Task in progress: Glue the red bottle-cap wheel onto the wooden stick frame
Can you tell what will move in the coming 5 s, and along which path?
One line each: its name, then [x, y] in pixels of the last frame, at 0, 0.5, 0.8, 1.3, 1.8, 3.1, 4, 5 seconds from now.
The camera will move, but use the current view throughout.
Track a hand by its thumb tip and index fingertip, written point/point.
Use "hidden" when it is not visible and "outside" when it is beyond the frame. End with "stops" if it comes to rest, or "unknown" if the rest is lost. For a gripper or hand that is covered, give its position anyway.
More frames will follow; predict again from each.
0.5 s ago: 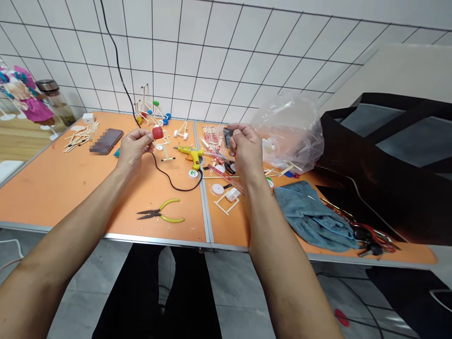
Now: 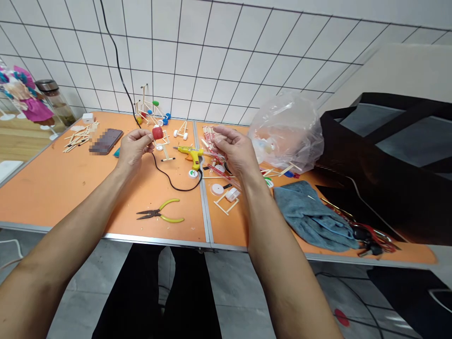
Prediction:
left hand: [155, 135]/[149, 136] [156, 136]/[151, 137] [156, 136]/[151, 137] [157, 136]/[151, 137] [156, 136]/[151, 137] [159, 137]/[153, 139] [159, 138]/[153, 139] [162, 141]/[156, 142]
right hand: [209, 139]/[213, 131] [202, 132]/[210, 143] [204, 126]/[212, 146] [225, 115]/[226, 134] [253, 108]/[251, 131] [206, 130]/[206, 135] [244, 120]/[244, 112] [195, 146]/[191, 148]

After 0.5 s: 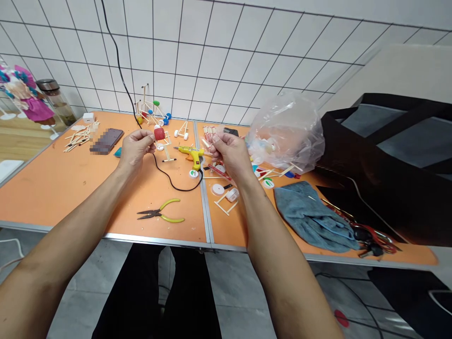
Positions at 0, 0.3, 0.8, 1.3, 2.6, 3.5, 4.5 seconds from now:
right hand: [203, 132]/[211, 143] [205, 126]/[213, 146] [225, 115]/[227, 134] [254, 108]/[252, 131] [206, 130]/[207, 136] [245, 120]/[244, 113] [195, 146]/[191, 148]

